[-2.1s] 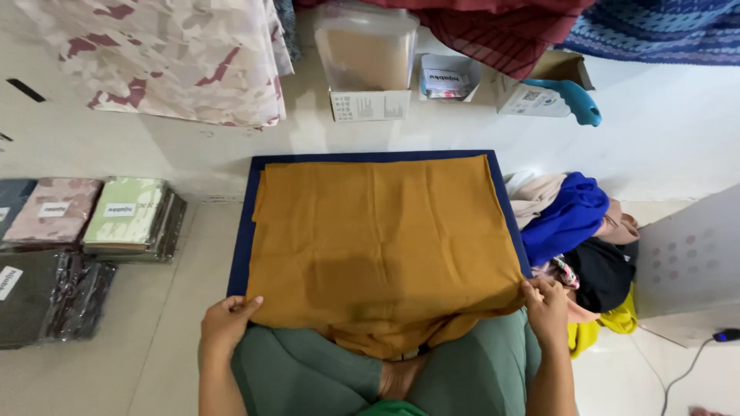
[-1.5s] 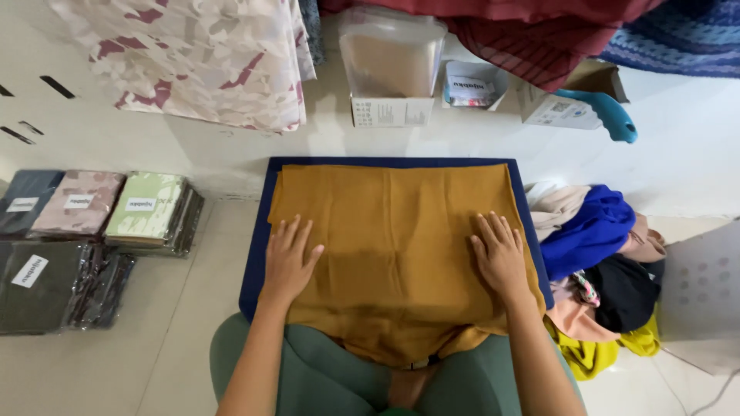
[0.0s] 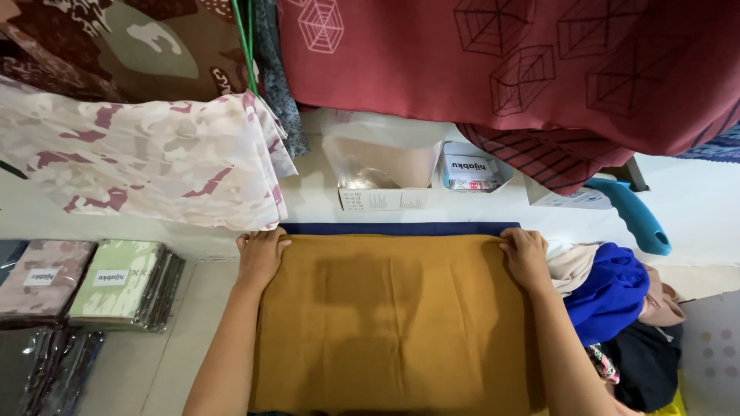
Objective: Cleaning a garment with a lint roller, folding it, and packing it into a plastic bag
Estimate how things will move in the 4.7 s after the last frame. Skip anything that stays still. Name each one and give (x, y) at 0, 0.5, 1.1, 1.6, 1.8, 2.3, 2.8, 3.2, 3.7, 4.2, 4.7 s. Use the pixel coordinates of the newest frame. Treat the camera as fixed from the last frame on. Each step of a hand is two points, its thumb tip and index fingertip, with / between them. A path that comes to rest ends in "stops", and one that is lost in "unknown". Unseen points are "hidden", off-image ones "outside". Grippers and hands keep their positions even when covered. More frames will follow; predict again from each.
mustard yellow cloth: (395, 324) (402, 311) (408, 307) stops
blue-handled lint roller: (624, 206) (624, 206) (624, 206) (624, 206) (624, 206) (624, 206) (624, 206) (624, 206) (614, 177) (487, 301) (316, 240)
left hand: (290, 242)/(284, 237) (295, 215)/(281, 210) (325, 256)/(313, 235) (322, 259)/(309, 236) (322, 259)/(309, 235) (322, 252)/(306, 226) (323, 261)/(307, 233) (321, 250)/(307, 227) (300, 310)/(287, 284) (296, 324)/(281, 297) (285, 322)/(278, 300)
right hand: (501, 243)/(503, 238) (516, 227)/(513, 218) (459, 252)/(462, 230) (477, 250)/(485, 229) (478, 251)/(485, 228) (477, 254)/(486, 228) (473, 259)/(483, 231) (478, 243)/(486, 220) (604, 169)/(627, 157) (533, 342)/(530, 321) (323, 255)/(321, 236)

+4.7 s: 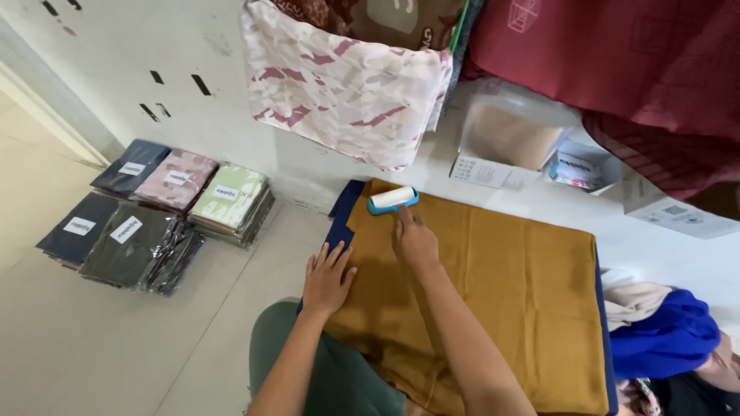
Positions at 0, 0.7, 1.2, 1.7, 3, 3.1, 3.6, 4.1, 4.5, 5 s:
blue-handled lint roller: (398, 208) (464, 262) (482, 322) (513, 240) (567, 342) (572, 387) (588, 259) (620, 394) (468, 311) (497, 304)
left hand: (355, 268)/(351, 250) (389, 256)/(384, 231) (390, 255)/(384, 230) (390, 255)/(384, 232) (388, 257)/(383, 232) (389, 259)/(385, 232) (389, 258)/(383, 232) (388, 259)/(381, 231) (372, 267)/(372, 245) (369, 268)/(371, 245)
right hand: (398, 223)/(399, 207) (458, 295)/(466, 269) (480, 363)/(489, 331) (506, 263)/(517, 241) (562, 381)/(574, 355) outside/(584, 403) (581, 280)/(593, 262) outside/(637, 408) (487, 326)/(477, 312) (525, 317)/(511, 304)

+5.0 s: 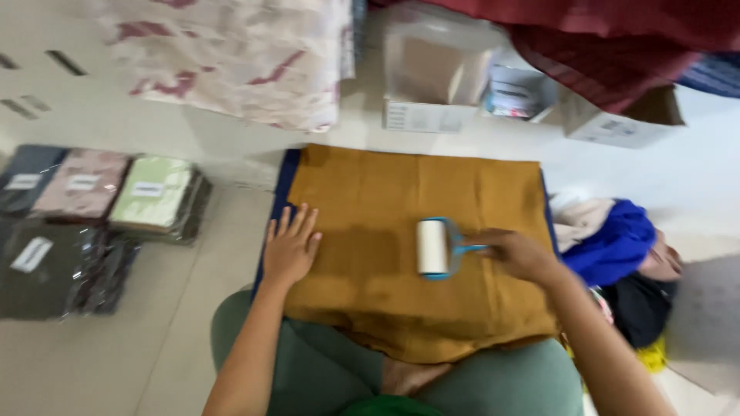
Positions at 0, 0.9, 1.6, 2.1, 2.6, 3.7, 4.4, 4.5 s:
blue-handled lint roller: (449, 247) (372, 267) (598, 260) (649, 103) (664, 120) stops
left hand: (317, 235)/(315, 211) (320, 251)/(317, 226) (325, 252)/(320, 224) (323, 251)/(317, 225) (265, 280)/(269, 296) (265, 286)/(255, 298) (297, 135)/(287, 128) (302, 138)/(290, 130)
right hand: (477, 254)/(462, 244) (399, 269)/(377, 257) (638, 281)/(615, 257) (662, 117)/(661, 103) (589, 290)/(585, 296) (593, 322)/(594, 324) (579, 168)/(581, 169) (565, 168)/(568, 169)

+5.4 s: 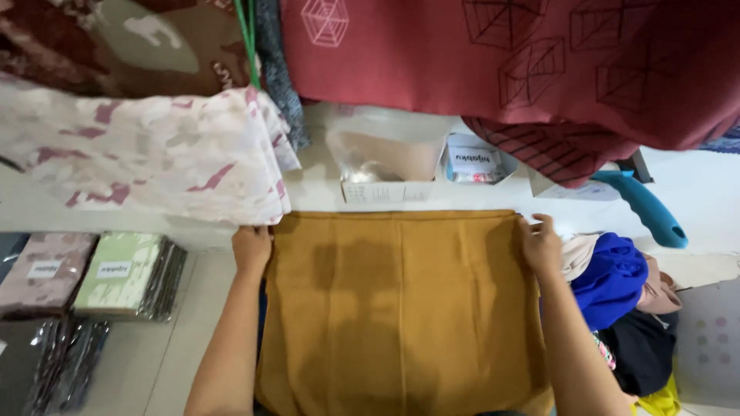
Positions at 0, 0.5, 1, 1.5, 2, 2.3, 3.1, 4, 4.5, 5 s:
left hand: (266, 220)/(263, 228) (280, 329)/(263, 328) (255, 337)/(243, 334) (280, 326)/(275, 333) (269, 327)/(252, 325) (264, 342)/(247, 337) (285, 325)/(277, 340) (261, 343)/(258, 354) (251, 339)/(246, 349) (290, 328)/(279, 306)
right hand: (522, 221)/(534, 218) (537, 343)/(551, 337) (536, 341)/(550, 336) (535, 340)/(548, 336) (535, 339)/(548, 333) (535, 339)/(549, 334) (534, 340)/(549, 336) (534, 339)/(549, 333) (535, 339)/(550, 333) (481, 321)/(491, 298)

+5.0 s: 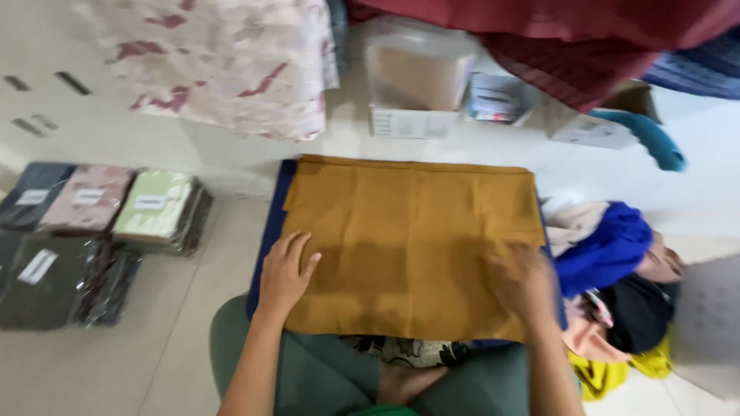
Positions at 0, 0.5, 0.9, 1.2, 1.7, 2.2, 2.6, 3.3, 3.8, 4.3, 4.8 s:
blue-handled lint roller: (643, 131) (643, 131) (623, 113) (669, 130) (353, 218) (368, 238) (400, 234) (447, 299) (430, 183) (493, 290) (478, 204)
left hand: (318, 252)/(309, 234) (329, 256)/(318, 226) (330, 255)/(317, 225) (312, 246)/(305, 221) (309, 239)/(301, 220) (309, 236)/(301, 215) (311, 236)/(302, 215) (316, 242)/(305, 217) stops
right hand: (494, 262)/(505, 242) (530, 241)/(542, 224) (621, 123)/(638, 104) (669, 178)/(685, 151) (365, 244)/(356, 219) (375, 264)/(372, 244) (398, 258)/(400, 236) (453, 336)/(459, 302) (430, 205)/(435, 183) (493, 323)/(506, 297) (479, 229)/(488, 207)

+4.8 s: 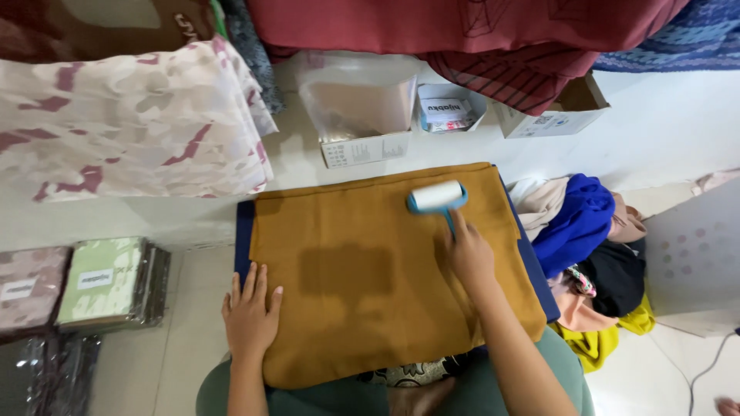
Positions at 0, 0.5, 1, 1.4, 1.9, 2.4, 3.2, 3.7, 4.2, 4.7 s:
mustard yellow cloth: (387, 272) (387, 272) (387, 272) (387, 272) (387, 272) (387, 272) (387, 272) (388, 270) (389, 271) (386, 253)
blue-handled lint roller: (442, 207) (504, 261) (494, 219) (518, 283) (329, 310) (539, 283) (572, 114) (581, 119) stops
left hand: (280, 291)/(264, 266) (281, 289)/(264, 267) (279, 291)/(262, 267) (258, 291)/(243, 266) (282, 305)/(273, 281) (282, 306)/(271, 279) (259, 301)/(243, 293) (260, 298)/(247, 295) (249, 283)/(240, 274) (259, 255)/(246, 246)
right hand: (447, 234)/(451, 210) (509, 292)/(517, 266) (498, 249)/(507, 224) (545, 318)/(538, 288) (351, 315)/(338, 305) (581, 298)/(551, 281) (597, 113)/(595, 92) (503, 260)/(516, 258) (523, 228)/(530, 227) (505, 221)/(516, 214)

